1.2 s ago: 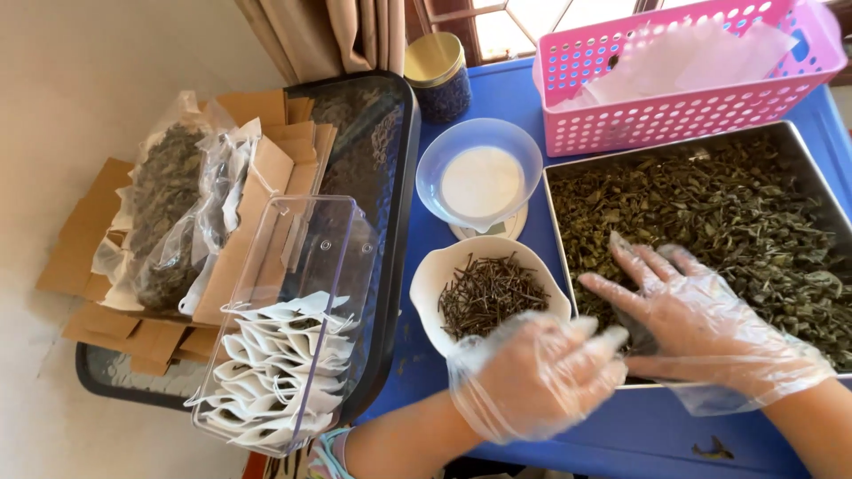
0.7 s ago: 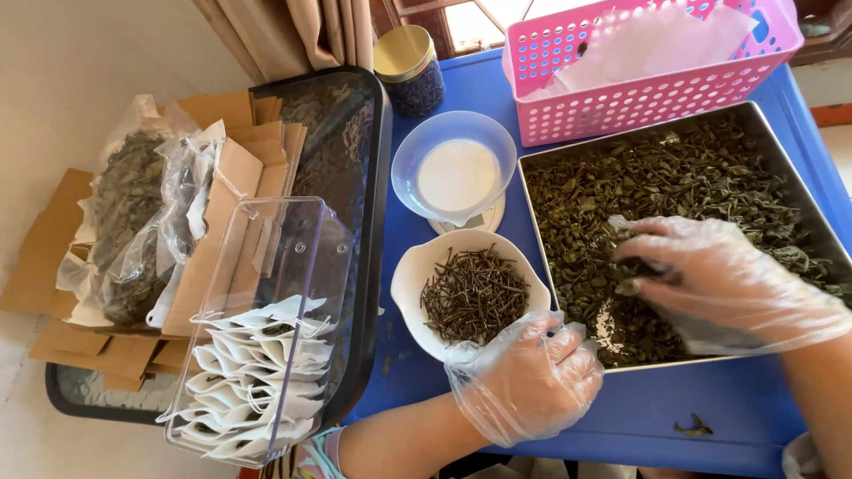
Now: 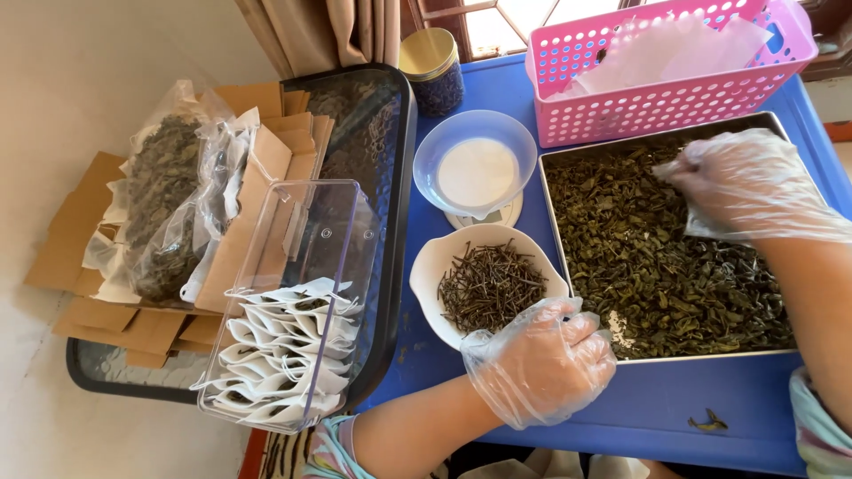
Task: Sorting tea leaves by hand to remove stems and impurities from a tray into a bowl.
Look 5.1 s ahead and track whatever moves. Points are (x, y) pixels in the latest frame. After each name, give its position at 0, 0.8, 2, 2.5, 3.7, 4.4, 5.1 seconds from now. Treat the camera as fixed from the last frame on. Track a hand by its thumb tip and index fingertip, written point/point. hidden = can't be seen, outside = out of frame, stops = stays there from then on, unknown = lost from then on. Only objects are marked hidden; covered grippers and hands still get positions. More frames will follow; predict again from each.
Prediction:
left hand: (601, 350)/(590, 359) (555, 290)/(545, 297) (506, 269)/(529, 262) (507, 270)/(533, 264) (530, 283)/(542, 268) (587, 299)/(580, 301) (587, 297)/(573, 305)
right hand: (693, 189)/(666, 181) (642, 249)/(630, 256) (729, 181)/(738, 146) (751, 188)/(734, 165) (639, 256)/(640, 278) (590, 296)/(581, 297) (586, 300)/(590, 300)

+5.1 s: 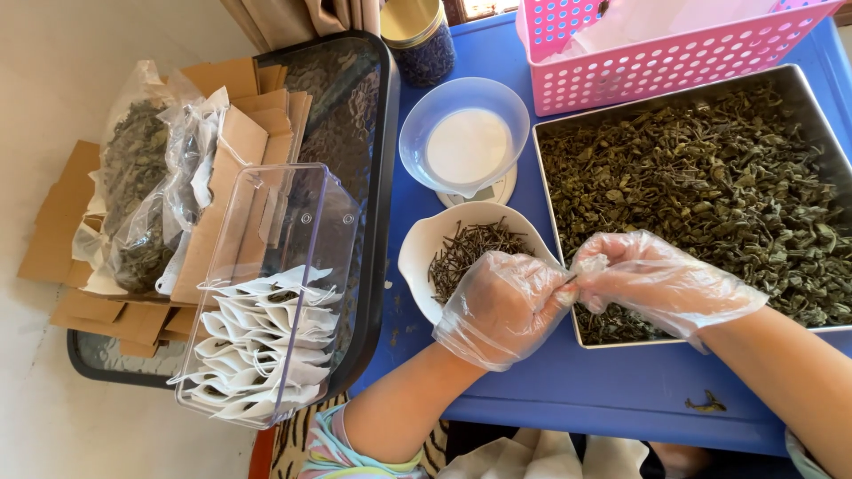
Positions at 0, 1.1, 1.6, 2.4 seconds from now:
left hand: (571, 284)/(559, 290) (465, 270)/(485, 266) (472, 269)/(495, 265) (480, 268)/(501, 265)
right hand: (577, 282)/(581, 282) (667, 185)/(666, 188) (635, 252)/(614, 225) (602, 318)/(586, 307)

